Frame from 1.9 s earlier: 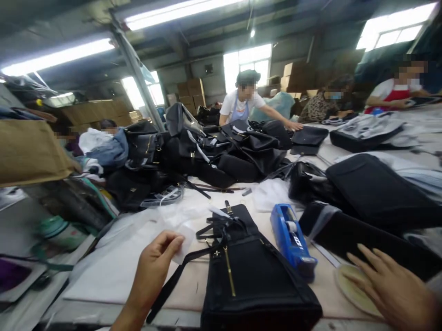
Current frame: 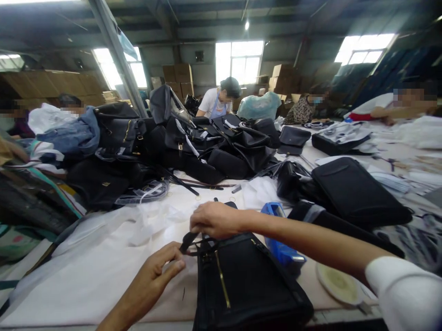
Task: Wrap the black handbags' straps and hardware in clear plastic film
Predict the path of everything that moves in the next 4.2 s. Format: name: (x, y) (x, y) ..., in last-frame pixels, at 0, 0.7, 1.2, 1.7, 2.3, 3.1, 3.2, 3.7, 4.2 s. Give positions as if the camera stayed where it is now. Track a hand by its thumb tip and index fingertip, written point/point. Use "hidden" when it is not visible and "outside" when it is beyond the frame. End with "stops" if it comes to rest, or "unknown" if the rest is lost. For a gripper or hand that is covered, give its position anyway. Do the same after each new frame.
black handbag with gold zipper: (243, 280) (244, 280) (243, 277) (246, 279) (246, 279) (238, 271) (238, 271) (233, 264) (234, 264)
clear plastic strap sleeve: (173, 267) (155, 290) (157, 279) (171, 252) (170, 256) (148, 283) (149, 283) (160, 266) (162, 265)
left hand: (184, 261)/(181, 274) (163, 276)/(159, 291) (163, 269)/(164, 280) (172, 256)/(173, 262) (171, 252)/(175, 258) (160, 256)/(160, 266) (160, 255)/(160, 265) (166, 255)/(166, 264) (168, 255)/(167, 263)
right hand: (197, 232)/(195, 232) (224, 218)/(222, 213) (208, 246)/(201, 240) (180, 240)/(182, 237) (177, 241)/(186, 244) (208, 239)/(208, 234) (210, 236)/(209, 233) (204, 224)/(202, 224) (205, 226)/(203, 226)

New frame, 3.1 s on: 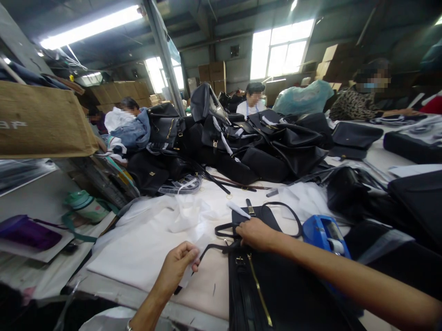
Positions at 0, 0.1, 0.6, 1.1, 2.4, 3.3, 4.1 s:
black handbag with gold zipper: (280, 287) (281, 287) (280, 280) (282, 281) (286, 297) (283, 296) (279, 286)
clear plastic strap sleeve: (188, 271) (189, 272) (199, 258) (201, 258) (222, 262) (226, 264) (194, 279)
left hand: (199, 248)/(198, 257) (199, 248)/(198, 257) (204, 249)/(203, 257) (206, 249)/(204, 257) (225, 250)/(227, 260) (227, 261)/(225, 273) (218, 261)/(223, 266)
right hand: (242, 242)/(242, 236) (245, 239)/(244, 236) (243, 227)/(239, 226) (244, 229)/(240, 228) (234, 253)/(224, 239) (240, 253)/(233, 251) (247, 217)/(251, 216)

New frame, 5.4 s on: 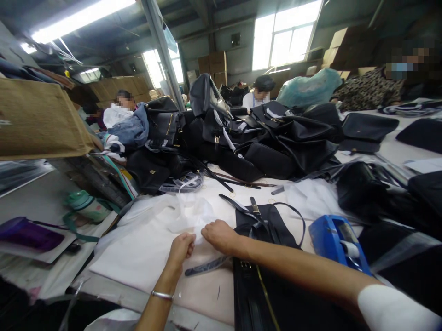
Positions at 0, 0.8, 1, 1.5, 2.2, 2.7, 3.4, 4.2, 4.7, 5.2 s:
black handbag with gold zipper: (285, 290) (285, 290) (285, 290) (285, 290) (285, 290) (285, 290) (289, 293) (271, 271) (286, 280) (293, 283)
clear plastic strap sleeve: (198, 230) (208, 233) (209, 232) (211, 230) (255, 231) (219, 237) (190, 261) (230, 226) (270, 242) (279, 242)
left hand: (195, 234)/(194, 244) (200, 238)/(204, 231) (200, 239)/(205, 233) (212, 234)/(214, 222) (205, 230)/(212, 221) (227, 236)/(224, 243) (198, 239)/(198, 252) (234, 219)/(237, 226) (269, 244)/(264, 258) (278, 241)/(277, 253)
right hand: (207, 237)/(207, 236) (219, 242)/(218, 234) (220, 233)/(219, 231) (217, 229)/(216, 228) (270, 212)/(276, 219) (220, 227)/(233, 229) (252, 250)/(252, 244) (252, 235)/(241, 225) (259, 220)/(255, 226) (359, 253)/(340, 251)

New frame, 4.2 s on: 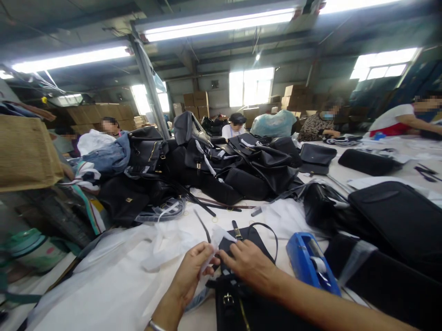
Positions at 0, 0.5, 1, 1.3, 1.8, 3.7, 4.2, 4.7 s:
black handbag with gold zipper: (256, 303) (268, 311) (275, 313) (274, 316) (275, 319) (277, 251) (277, 288) outside
clear plastic strap sleeve: (209, 255) (246, 266) (254, 265) (251, 269) (250, 275) hidden hidden (241, 284)
left hand: (213, 247)/(216, 254) (244, 268)/(241, 285) (252, 264)/(253, 277) (251, 271)/(250, 285) (249, 277)/(247, 291) unknown
right hand: (232, 262)/(221, 252) (234, 244)/(232, 251) (311, 265)/(300, 266) (312, 272)/(301, 273) (309, 276)/(296, 275) (301, 299)/(290, 290) unknown

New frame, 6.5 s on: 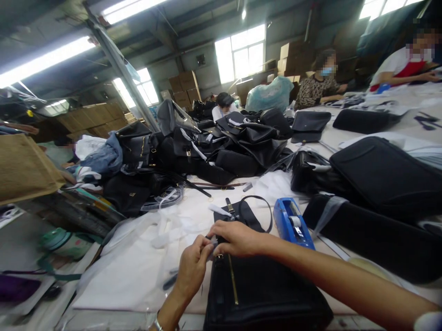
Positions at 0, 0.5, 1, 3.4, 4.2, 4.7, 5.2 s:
black handbag with gold zipper: (259, 280) (255, 272) (260, 307) (261, 290) (254, 274) (248, 254) (250, 254)
clear plastic strap sleeve: (171, 280) (205, 271) outside hidden outside (192, 284) (189, 275)
clear plastic strap sleeve: (211, 246) (208, 276) outside hidden outside (195, 283) (193, 275)
left hand: (212, 244)/(212, 251) outside unknown
right hand: (217, 253)/(211, 239) (236, 237)/(235, 237) (218, 303)/(216, 299) outside/(188, 325) (197, 275)/(194, 272) (205, 251)/(197, 245) (213, 245)/(207, 240)

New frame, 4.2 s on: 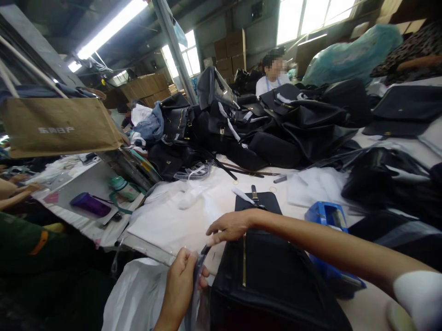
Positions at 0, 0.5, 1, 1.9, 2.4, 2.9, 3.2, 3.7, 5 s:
black handbag with gold zipper: (268, 267) (265, 246) (267, 247) (263, 257) (268, 252) (269, 248) (270, 251) (271, 246) (271, 265)
clear plastic strap sleeve: (196, 285) (207, 250) (206, 242) (214, 248) (225, 237) (232, 236) (233, 232) (233, 231) (240, 224)
clear plastic strap sleeve: (198, 290) (209, 252) (208, 244) (216, 251) (227, 239) (234, 238) (235, 234) (235, 233) (242, 227)
left hand: (197, 249)/(199, 263) (211, 234)/(205, 249) (211, 226)/(207, 239) (223, 221)/(217, 231) (236, 215)/(230, 223) (238, 218)/(234, 228) (236, 220)/(233, 229) (234, 216)/(233, 226) (240, 213)/(238, 221)
right hand: (212, 246)/(210, 242) (223, 229)/(216, 221) (230, 225)/(226, 219) (232, 228)/(227, 220) (248, 224)/(247, 222) (242, 209)/(232, 206) (237, 221)/(229, 226) (245, 212)/(244, 212) (250, 213)/(247, 213)

